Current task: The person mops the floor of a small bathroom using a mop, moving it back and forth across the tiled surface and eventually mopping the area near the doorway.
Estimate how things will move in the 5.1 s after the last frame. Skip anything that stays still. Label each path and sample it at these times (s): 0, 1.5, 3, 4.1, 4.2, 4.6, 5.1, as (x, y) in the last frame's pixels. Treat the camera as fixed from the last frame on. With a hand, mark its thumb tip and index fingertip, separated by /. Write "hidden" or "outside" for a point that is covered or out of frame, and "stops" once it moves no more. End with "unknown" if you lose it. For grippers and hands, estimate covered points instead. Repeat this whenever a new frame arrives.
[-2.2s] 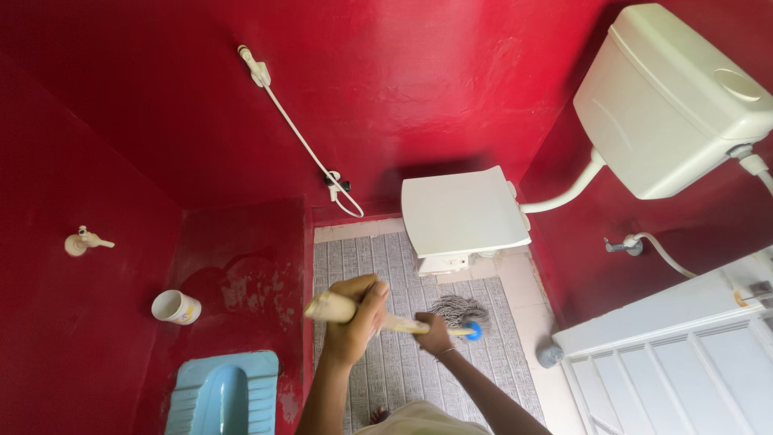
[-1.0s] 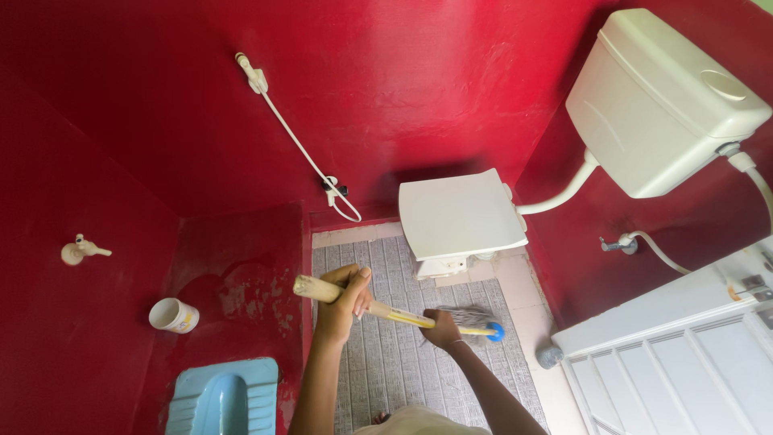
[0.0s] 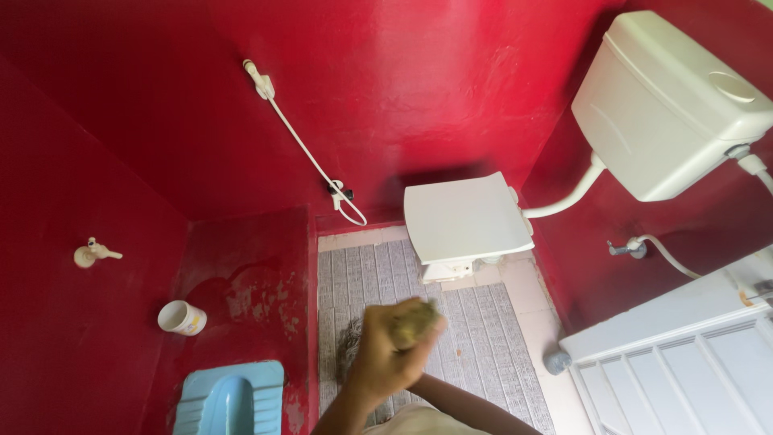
string mop with wooden handle: (393, 338) (401, 365) (407, 360) (397, 323) (383, 335) (386, 366) (402, 306)
left hand: (439, 325)/(418, 345) (492, 331)/(482, 334) (519, 349)/(498, 350) (381, 290)/(372, 313) (418, 313)/(394, 332) (472, 356)/(452, 366) (383, 259)/(378, 280)
right hand: (354, 366)/(351, 359) (362, 400)/(360, 386) (365, 384)/(366, 378) (398, 320)/(404, 330) (376, 330)/(383, 336) (359, 381)/(362, 379) (413, 317)/(408, 311)

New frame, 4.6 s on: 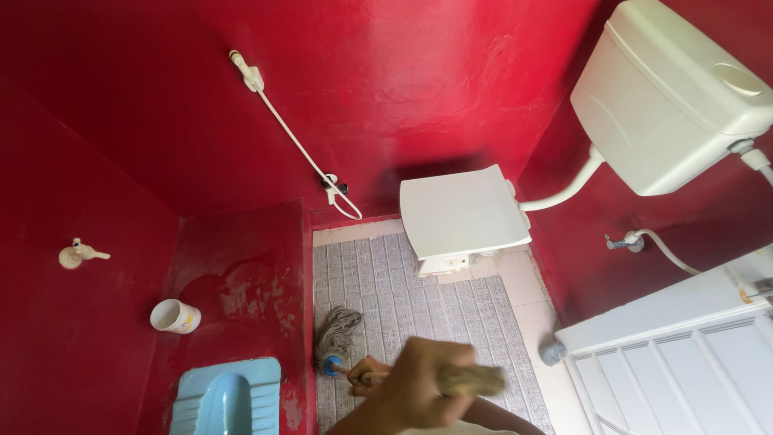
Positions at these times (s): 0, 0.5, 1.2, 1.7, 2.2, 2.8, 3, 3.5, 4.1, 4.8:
string mop with wooden handle: (384, 379) (400, 313) (435, 318) (395, 304) (416, 305) (414, 349) (406, 357) (369, 303) (413, 316) (414, 389)
left hand: (476, 380)/(455, 390) (380, 271)/(376, 294) (481, 309)/(456, 323) (435, 282)/(427, 305) (406, 271)/(394, 297) (486, 358)/(442, 373) (513, 375)/(500, 372) (405, 284)/(384, 313) (396, 275)/(383, 299) (539, 416)/(521, 421)
right hand: (356, 390)/(359, 387) (410, 320)/(406, 314) (386, 350)/(383, 343) (351, 354)/(349, 348) (428, 308)/(429, 303) (383, 342)/(382, 342) (369, 352)/(368, 352) (372, 334)/(372, 332) (427, 326)/(428, 322) (367, 398)/(370, 388)

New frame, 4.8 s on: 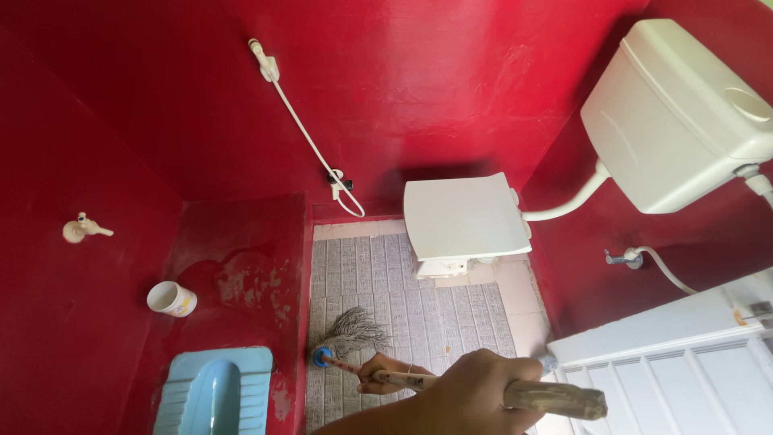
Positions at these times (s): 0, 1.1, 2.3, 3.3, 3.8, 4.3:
string mop with wooden handle: (411, 381) (416, 319) (416, 330) (392, 374) (421, 338) (433, 332)
left hand: (536, 410)/(518, 414) (452, 301)/(431, 329) (453, 317)/(422, 340) (504, 380)/(488, 385) (476, 328)/(443, 350) (466, 313)/(448, 340)
right hand: (362, 389)/(365, 379) (406, 333)/(414, 326) (437, 308)/(439, 321) (352, 389)/(355, 385) (412, 322)/(416, 317) (430, 328)/(434, 322)

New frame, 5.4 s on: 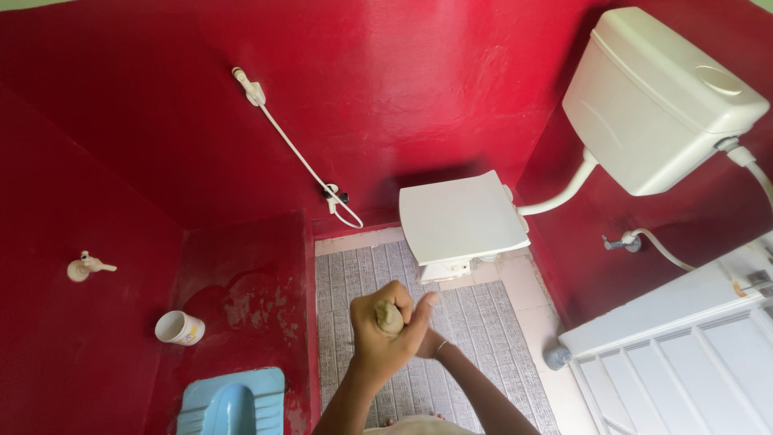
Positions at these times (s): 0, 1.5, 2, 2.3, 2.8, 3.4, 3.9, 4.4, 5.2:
string mop with wooden handle: (389, 318) (351, 327) (417, 310) (401, 322) (390, 352) (413, 309) (402, 330) (414, 318) (424, 319)
left hand: (432, 297)/(407, 322) (385, 302)/(366, 329) (399, 268)/(393, 287) (401, 282)/(396, 305) (466, 319)/(457, 328) (400, 269)/(389, 295) (435, 311)/(413, 340) (457, 308)/(458, 300) (424, 298)/(408, 320)
right hand: (390, 338)/(389, 332) (357, 354)/(351, 345) (424, 319)/(423, 311) (398, 326)/(395, 319) (362, 365)/(356, 359) (421, 324)/(426, 318) (382, 340)/(384, 338) (368, 338)/(365, 344) (428, 318)/(433, 320)

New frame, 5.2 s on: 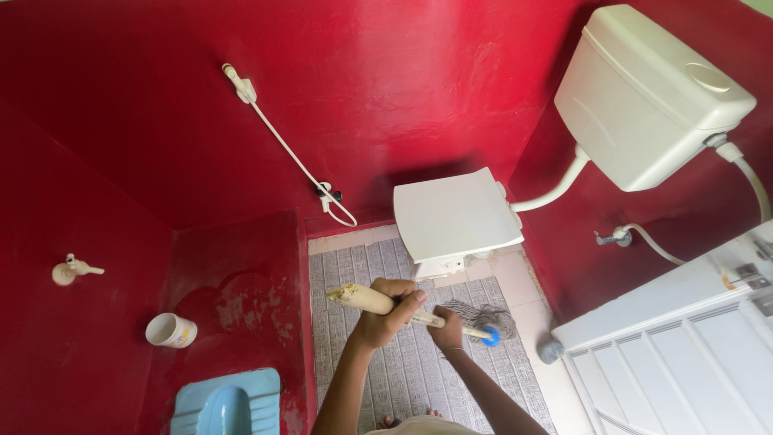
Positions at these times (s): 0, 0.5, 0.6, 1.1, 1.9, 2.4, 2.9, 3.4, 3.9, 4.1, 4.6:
string mop with wooden handle: (423, 317) (401, 351) (395, 353) (404, 312) (430, 355) (412, 344) (442, 328) (424, 360) (406, 329) (381, 311) (421, 317)
left hand: (425, 297)/(408, 319) (487, 338)/(474, 351) (484, 331)/(475, 343) (426, 287)/(412, 313) (495, 354)/(474, 372) (461, 338)/(442, 359) (463, 314)/(448, 336) (490, 360)/(463, 380) (449, 317)/(439, 336) (422, 299)/(404, 325) (424, 285)/(407, 307)
right hand: (425, 315)/(430, 318) (363, 376)/(363, 372) (358, 383)/(358, 378) (409, 323)/(412, 319) (384, 370)/(386, 370) (384, 356)/(387, 353) (446, 323)/(452, 323) (385, 364)/(386, 360) (373, 347)/(371, 344) (397, 325)/(396, 322) (425, 329)/(425, 326)

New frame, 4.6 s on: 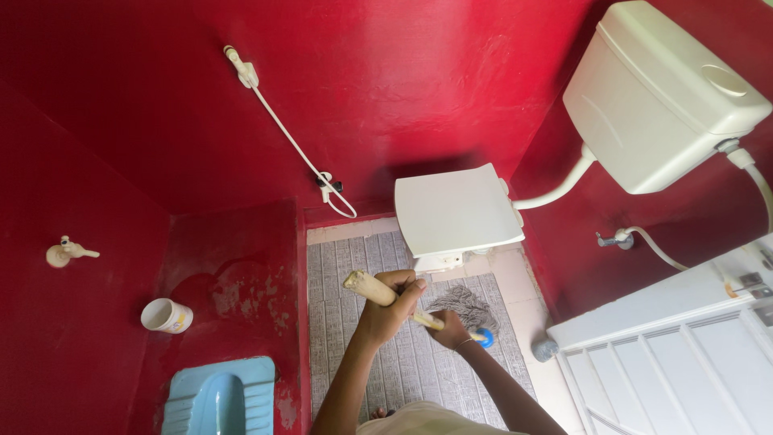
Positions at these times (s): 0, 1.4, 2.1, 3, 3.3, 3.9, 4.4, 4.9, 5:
string mop with wooden handle: (420, 317) (415, 315) (412, 353) (405, 304) (400, 314) (387, 349) (388, 319) (442, 333) (435, 333)
left hand: (426, 286)/(409, 308) (395, 282)/(391, 305) (487, 360)/(475, 369) (396, 271)/(380, 290) (387, 272)/(372, 293) (471, 336)/(461, 344) (390, 291)/(378, 314) (453, 328)/(432, 341) (453, 329)/(430, 343)
right hand: (423, 327)/(423, 324) (426, 315)/(427, 311) (375, 366)/(372, 355) (419, 315)/(421, 303) (406, 326)/(408, 318) (349, 377)/(343, 367) (400, 326)/(396, 317) (446, 329)/(450, 322) (438, 332)/(443, 327)

